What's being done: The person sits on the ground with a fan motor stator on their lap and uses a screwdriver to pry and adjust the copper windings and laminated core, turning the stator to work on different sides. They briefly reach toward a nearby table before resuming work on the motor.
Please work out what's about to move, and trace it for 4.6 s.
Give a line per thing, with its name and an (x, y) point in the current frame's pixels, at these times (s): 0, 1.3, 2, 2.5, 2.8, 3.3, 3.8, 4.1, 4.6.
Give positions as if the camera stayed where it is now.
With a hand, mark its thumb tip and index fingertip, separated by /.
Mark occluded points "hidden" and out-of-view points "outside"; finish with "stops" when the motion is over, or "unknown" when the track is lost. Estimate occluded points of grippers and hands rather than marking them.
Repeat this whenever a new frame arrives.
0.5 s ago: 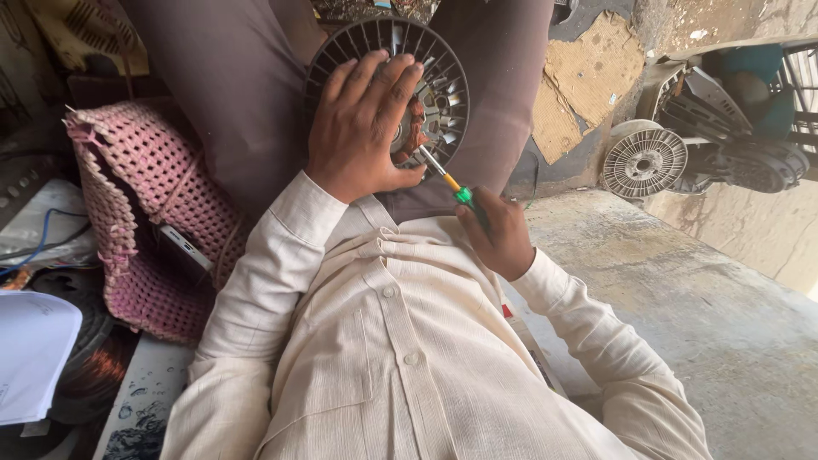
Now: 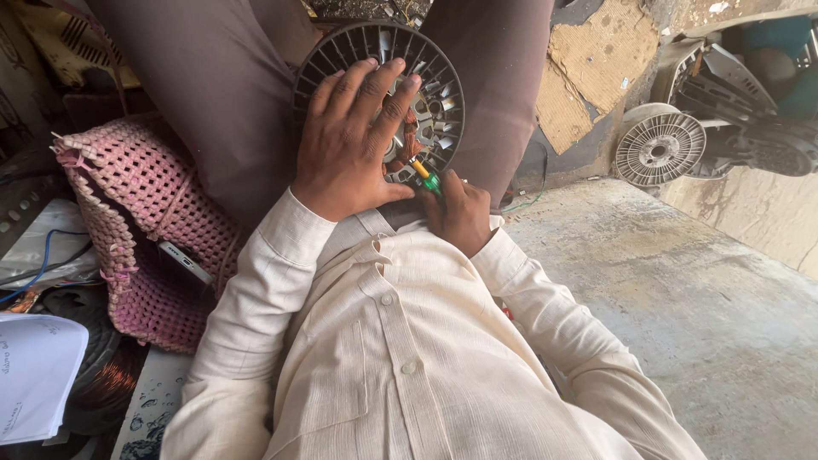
green-handled screwdriver: (423, 172) (381, 177) (410, 185) (401, 166) (451, 193) (542, 184) (658, 86) (618, 136) (553, 149)
fan motor stator with copper windings: (387, 130) (369, 124) (375, 121) (369, 117) (375, 123) (380, 125) (377, 111) (382, 113) (384, 124)
left hand: (409, 182)/(414, 79) (408, 179)/(358, 56) (414, 170)/(379, 80) (419, 172)/(354, 70) (412, 164)/(369, 98) (408, 162)/(396, 101) (410, 148)/(387, 79) (418, 143)/(416, 94) (420, 139)/(413, 103)
right hand: (425, 195)/(442, 190) (394, 198)/(383, 226) (410, 217)/(416, 213) (409, 210)/(430, 201) (465, 221)/(471, 207) (574, 186)/(591, 161) (658, 142)/(657, 107) (711, 126)/(647, 131) (637, 155)/(562, 145)

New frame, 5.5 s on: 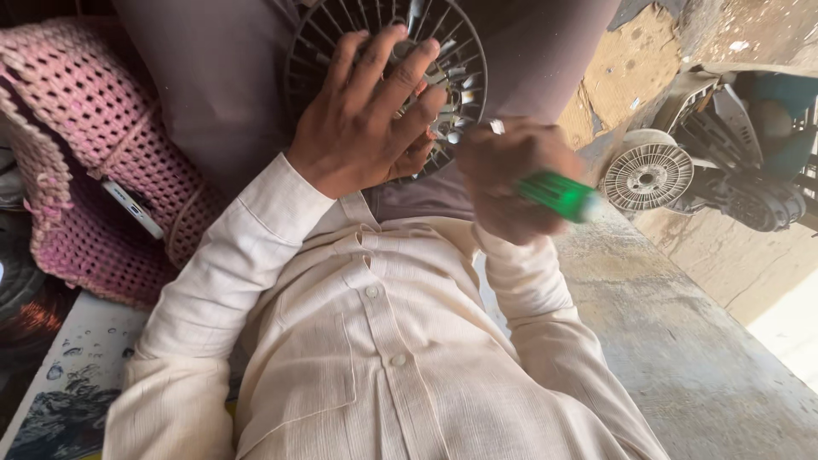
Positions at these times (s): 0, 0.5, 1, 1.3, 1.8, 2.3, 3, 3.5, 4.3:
green-handled screwdriver: (509, 174) (516, 183) (536, 203) (534, 184) (550, 117) (547, 235) (551, 189) (474, 192) (447, 183)
left hand: (423, 127)/(423, 90) (424, 121)/(422, 84) (425, 118)/(426, 77) (430, 128)/(425, 80) (431, 175)/(434, 79) (414, 180)/(435, 69) (413, 168)/(431, 65) (414, 169)/(434, 68) (409, 175)/(414, 84)
right hand: (600, 247)/(526, 197) (588, 236)/(529, 192) (579, 241)/(532, 197) (583, 216)/(533, 182) (538, 124)/(560, 74) (526, 212)/(529, 192) (524, 186)/(521, 183) (501, 211)/(469, 162) (485, 209)/(481, 188)

